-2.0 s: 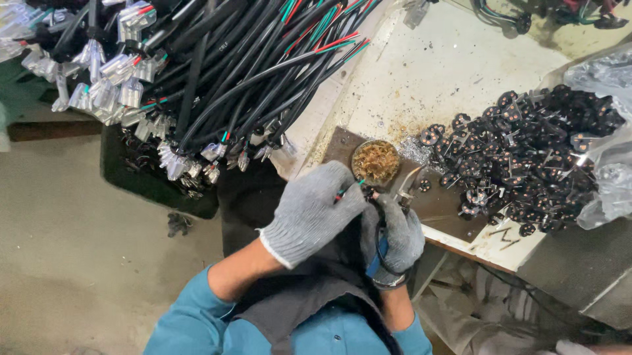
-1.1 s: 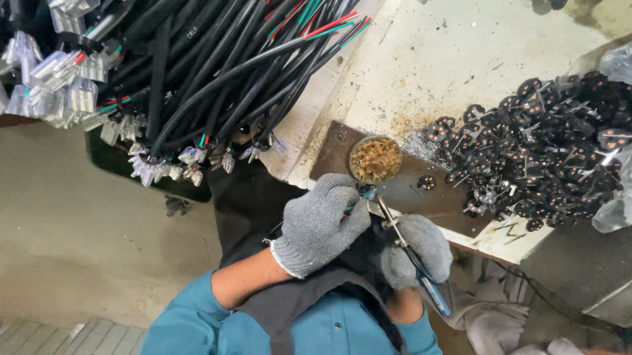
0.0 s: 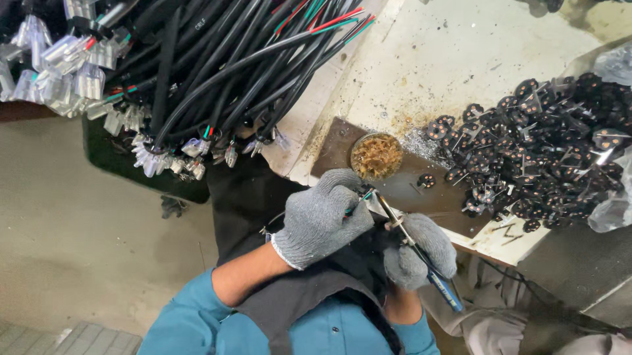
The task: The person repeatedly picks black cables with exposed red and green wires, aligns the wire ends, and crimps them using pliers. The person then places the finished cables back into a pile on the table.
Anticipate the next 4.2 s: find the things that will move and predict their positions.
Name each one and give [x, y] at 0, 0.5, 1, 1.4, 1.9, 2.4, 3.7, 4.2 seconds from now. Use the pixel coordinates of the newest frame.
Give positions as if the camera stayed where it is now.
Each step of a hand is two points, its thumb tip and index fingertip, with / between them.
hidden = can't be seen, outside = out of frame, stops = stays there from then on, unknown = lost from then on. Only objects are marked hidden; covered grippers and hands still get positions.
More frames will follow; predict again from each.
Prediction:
blue-handled soldering iron: [417, 249] [405, 253] [412, 246] [400, 252] [440, 234] [459, 219] [445, 238] [391, 218]
black cable with red and green wires: [353, 207] [352, 209] [351, 206] [350, 204] [352, 200] [356, 197] [357, 193] [355, 199]
left hand: [370, 210]/[353, 201] [369, 208]/[354, 200] [369, 203]/[353, 199] [366, 202]/[352, 196] [369, 199]/[353, 193] [368, 197]/[354, 191] stops
right hand: [406, 243]/[411, 227] [390, 241]/[396, 228] [393, 238]/[397, 221] [395, 227]/[392, 219] [441, 235]/[436, 216] [447, 217]/[470, 198] [402, 213]/[409, 212] [390, 209]/[382, 198]

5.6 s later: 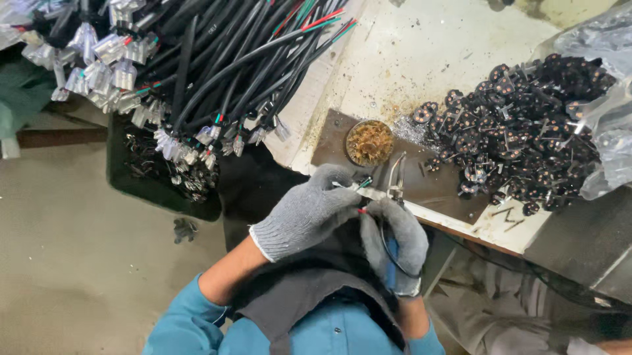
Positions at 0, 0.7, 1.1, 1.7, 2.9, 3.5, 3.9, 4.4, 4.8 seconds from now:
blue-handled soldering iron: [391, 222] [424, 224] [431, 226] [422, 214] [386, 210] [391, 211] [393, 209] [407, 240] [384, 241]
black cable with red and green wires: [354, 197] [371, 217] [360, 215] [341, 175] [356, 185] stops
left hand: [354, 216]/[356, 194] [367, 232]/[366, 220] [358, 226]/[356, 214] [350, 176]/[340, 177] [353, 193]/[356, 190] [362, 198]/[351, 192] stops
right hand: [368, 215]/[381, 200] [381, 228]/[423, 206] [395, 218]/[444, 203] [395, 204]/[427, 195] [363, 196]/[378, 188] [374, 194]/[382, 192] [383, 204]/[397, 190] [386, 232]/[396, 219] [368, 236]/[377, 226]

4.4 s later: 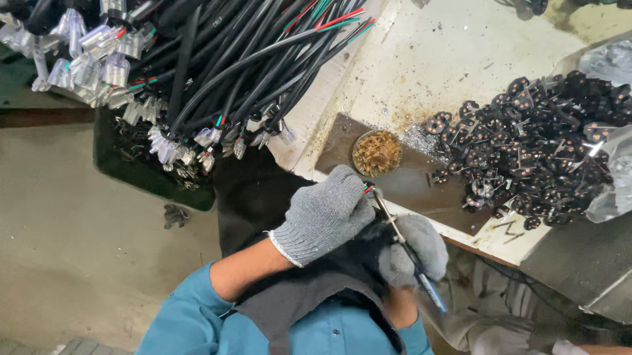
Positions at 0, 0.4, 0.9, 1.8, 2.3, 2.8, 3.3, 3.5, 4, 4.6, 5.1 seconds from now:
blue-handled soldering iron: [407, 247] [383, 246] [392, 251] [424, 246] [411, 244] [411, 245] [424, 238] [423, 237] [543, 320] [449, 209] [414, 213]
black cable with red and green wires: [362, 193] [362, 193] [365, 194] [366, 193] [366, 191] [366, 192] [365, 191] [364, 190] [365, 189] [367, 189] [349, 184]
round black connector disc: [440, 176] [440, 176] [440, 176] [440, 176] [440, 176] [440, 176] [440, 176] [440, 176] [440, 176] [437, 179] [393, 181]
left hand: [370, 204]/[355, 197] [369, 204]/[357, 196] [371, 203]/[358, 196] [370, 207]/[360, 195] [370, 203]/[360, 193] [371, 205]/[360, 193] [371, 206]/[356, 195] [370, 205]/[356, 196] [369, 200]/[359, 193] [371, 199]/[360, 194] [357, 189]/[343, 185]
right hand: [386, 237]/[397, 225] [368, 240]/[377, 231] [376, 241]/[385, 231] [406, 241]/[415, 222] [392, 235]/[401, 220] [389, 236]/[396, 220] [400, 235]/[402, 218] [403, 234]/[405, 218] [484, 281]/[514, 261] [432, 190]/[442, 182] [398, 195]/[413, 184]

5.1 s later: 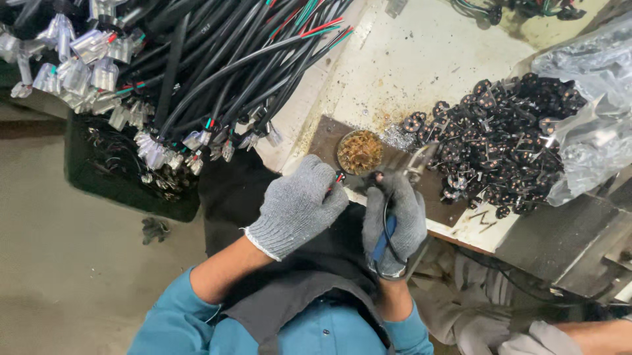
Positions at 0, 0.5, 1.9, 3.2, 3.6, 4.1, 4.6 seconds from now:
blue-handled soldering iron: [395, 209] [440, 212] [394, 210] [400, 201] [392, 204] [398, 193] [412, 184]
black cable with red and green wires: [333, 184] [333, 185] [330, 185] [323, 181] [308, 240] outside hidden
left hand: [340, 189]/[328, 186] [341, 185]/[328, 184] [339, 186]/[327, 183] [328, 179]/[320, 173] [301, 249]/[319, 226] outside [372, 233]/[378, 226]
right hand: [380, 193]/[393, 182] [428, 178]/[450, 173] [384, 191]/[388, 180] [385, 186]/[391, 175] [381, 185]/[386, 175] [390, 175]/[401, 160] [398, 173]/[411, 160]

